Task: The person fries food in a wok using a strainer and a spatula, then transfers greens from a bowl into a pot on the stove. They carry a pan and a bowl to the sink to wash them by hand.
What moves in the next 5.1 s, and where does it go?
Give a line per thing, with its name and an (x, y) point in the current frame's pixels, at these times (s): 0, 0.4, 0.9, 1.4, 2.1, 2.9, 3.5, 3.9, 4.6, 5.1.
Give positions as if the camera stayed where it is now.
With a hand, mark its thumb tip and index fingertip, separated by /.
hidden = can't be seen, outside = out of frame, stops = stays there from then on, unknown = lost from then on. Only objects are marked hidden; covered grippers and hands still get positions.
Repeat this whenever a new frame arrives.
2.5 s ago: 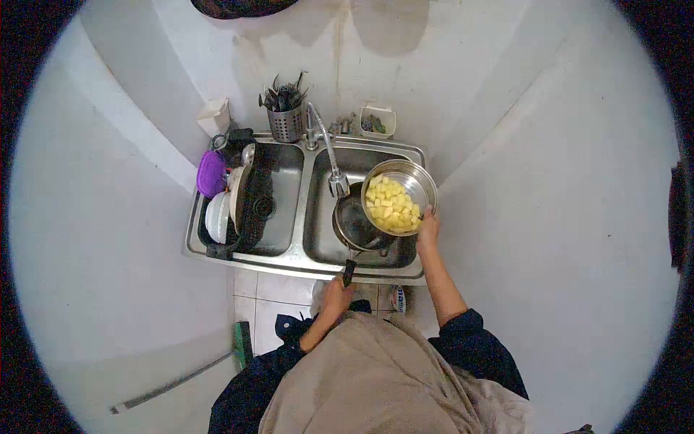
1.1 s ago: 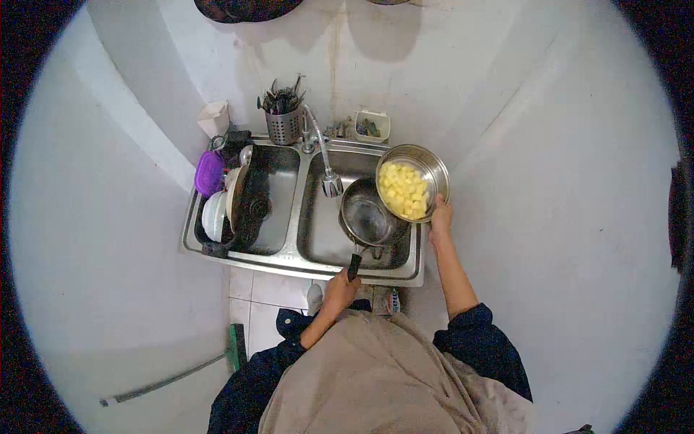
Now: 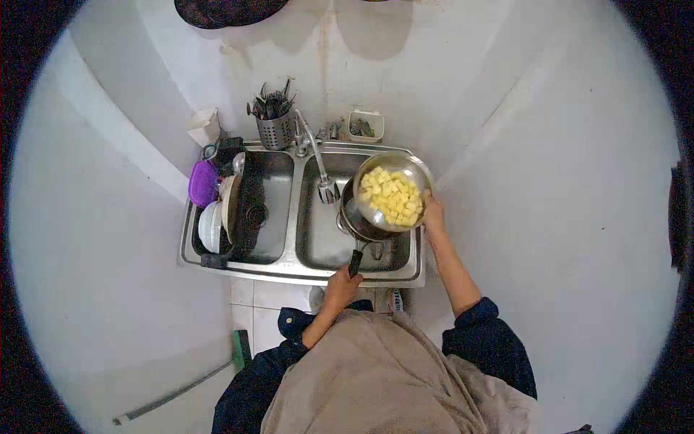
steel steamer strainer: (393, 191) (391, 190) (389, 192) (419, 148) (406, 175) (400, 190) (399, 190) (440, 122) (432, 130) (428, 131)
diced potatoes: (391, 196) (397, 188) (392, 191) (413, 153) (401, 181) (396, 196) (394, 196) (432, 126) (423, 134) (419, 138)
right hand: (428, 190)/(428, 187) (427, 188)/(426, 184) (425, 188)/(421, 187) (452, 163)/(440, 161) (435, 182)/(430, 182) (431, 189)/(427, 191) (430, 188)/(429, 187) (476, 139)/(465, 138) (469, 145)/(459, 143) (468, 148)/(458, 146)

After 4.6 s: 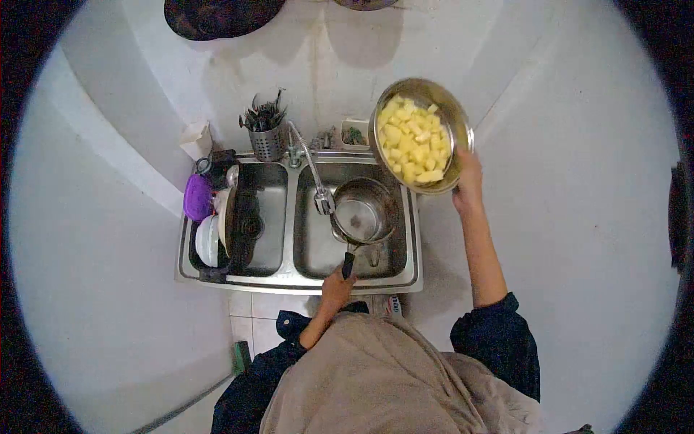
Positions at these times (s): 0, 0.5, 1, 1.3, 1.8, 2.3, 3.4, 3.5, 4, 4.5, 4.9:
steel steamer strainer: (422, 136) (418, 137) (393, 194) (435, 126) (414, 161) (411, 207) outside outside outside outside outside
black-handled saucepan: (363, 212) (363, 212) (357, 215) (364, 212) (365, 215) (369, 221) (403, 431) outside outside outside outside
diced potatoes: (413, 140) (410, 144) (390, 200) (421, 127) (405, 165) (402, 213) outside outside outside outside outside
left hand: (356, 277)/(344, 274) (356, 278)/(345, 276) (355, 274)/(345, 274) (356, 275)/(344, 274) (356, 278)/(344, 275) (357, 286)/(347, 279) (364, 407)/(367, 399) (366, 417)/(369, 409) (386, 431)/(394, 422) outside outside
right hand: (458, 148)/(448, 147) (457, 151)/(448, 150) (427, 194)/(424, 192) (475, 143)/(468, 136) (451, 170)/(447, 164) (446, 213)/(441, 208) outside outside outside outside unknown

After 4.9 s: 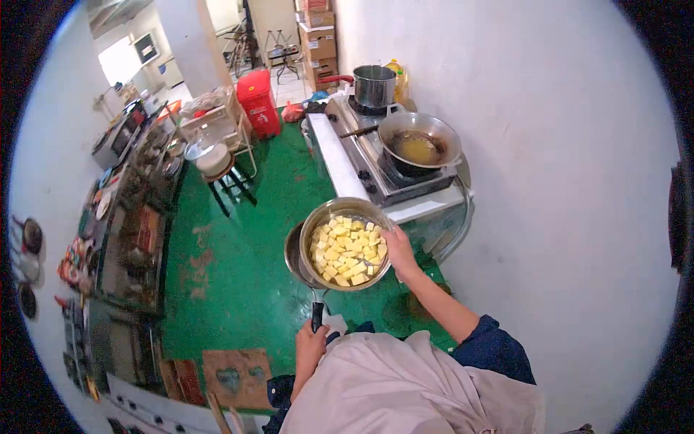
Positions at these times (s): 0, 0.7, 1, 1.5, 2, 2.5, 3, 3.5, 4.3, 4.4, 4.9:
steel steamer strainer: (346, 244) (422, 134) (419, 128) (414, 121) (408, 98) (406, 99) (465, 145) (424, 238) (328, 351) (330, 363) outside
black-handled saucepan: (309, 258) (274, 163) (275, 156) (273, 144) (249, 145) (244, 147) (245, 148) (255, 164) (324, 265) (339, 284) (445, 428)
diced potatoes: (347, 251) (436, 153) (438, 148) (418, 150) (417, 149) (417, 149) (417, 149) (417, 149) (417, 149) (417, 149) hidden
left hand: (327, 328)/(321, 331) (256, 212)/(252, 215) (258, 199)/(255, 202) (254, 183)/(251, 186) (223, 182)/(220, 184) (218, 185)/(215, 187) (217, 185)/(215, 187) (223, 199)/(219, 200) (266, 256)/(267, 255) (279, 266)/(285, 267) (404, 402)/(401, 394)
right hand: (386, 231)/(380, 222) (446, 130)/(453, 122) (436, 121)/(440, 111) (425, 117)/(415, 102) (421, 100)/(404, 82) (421, 105)/(410, 85) (474, 158)/(486, 165) (415, 259)/(417, 258) (306, 358)/(310, 368) (308, 367)/(309, 376) outside

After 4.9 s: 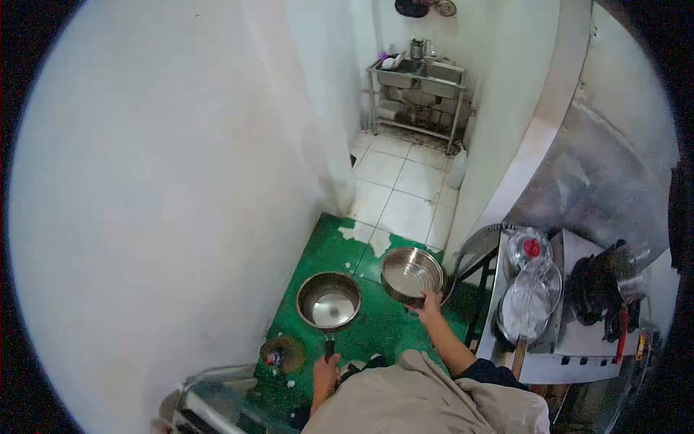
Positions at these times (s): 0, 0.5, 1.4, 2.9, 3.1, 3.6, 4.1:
steel steamer strainer: (412, 276) (439, 169) (465, 71) (433, 73) (433, 71) (431, 62) (430, 60)
black-handled saucepan: (329, 302) (368, 153) (437, 72) hidden hidden (435, 85) (435, 85)
chrome faucet lever: hidden hidden (426, 39) (431, 52) (431, 56) stops
left hand: (338, 355)/(336, 362) (357, 168)/(352, 174) (426, 70)/(425, 71) (425, 72)/(422, 73) (426, 70)/(423, 70) (428, 66)/(430, 59) (426, 64)/(426, 56)
right hand: (423, 290)/(429, 286) (446, 178)/(452, 183) (467, 74)/(472, 78) (431, 53)/(432, 52) (434, 61)/(433, 59) (451, 62)/(451, 60) (450, 73)/(451, 73)

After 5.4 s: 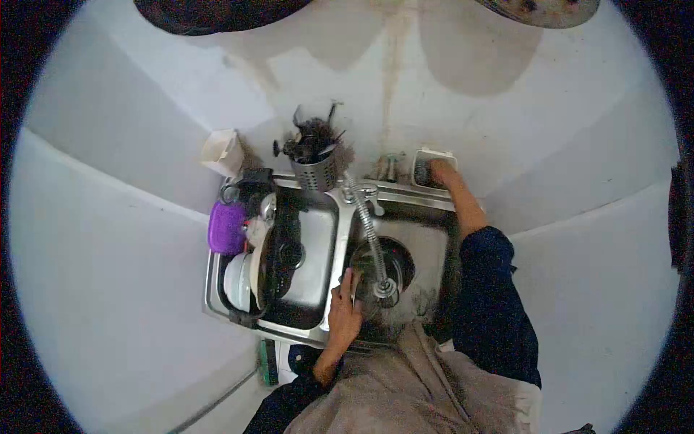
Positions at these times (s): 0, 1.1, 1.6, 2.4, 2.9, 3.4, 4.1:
steel steamer strainer: (369, 282) (325, 316) (318, 319) (307, 307) (315, 311) (328, 311) (319, 311)
steel wool scrubber: (425, 173) (308, 283) (307, 283) (323, 315) (340, 286) (337, 278) (323, 326)
left hand: (356, 302)/(347, 272) (285, 322)/(281, 300) (277, 316)/(275, 297) (269, 307)/(271, 304) (279, 313)/(279, 306) (290, 312)/(286, 298) (284, 307)/(283, 293)
right hand: (431, 172)/(430, 168) (311, 299)/(305, 288) (309, 291)/(305, 281) (330, 314)/(329, 305) (335, 293)/(337, 286) (327, 282)/(332, 278) (329, 331)/(327, 325)

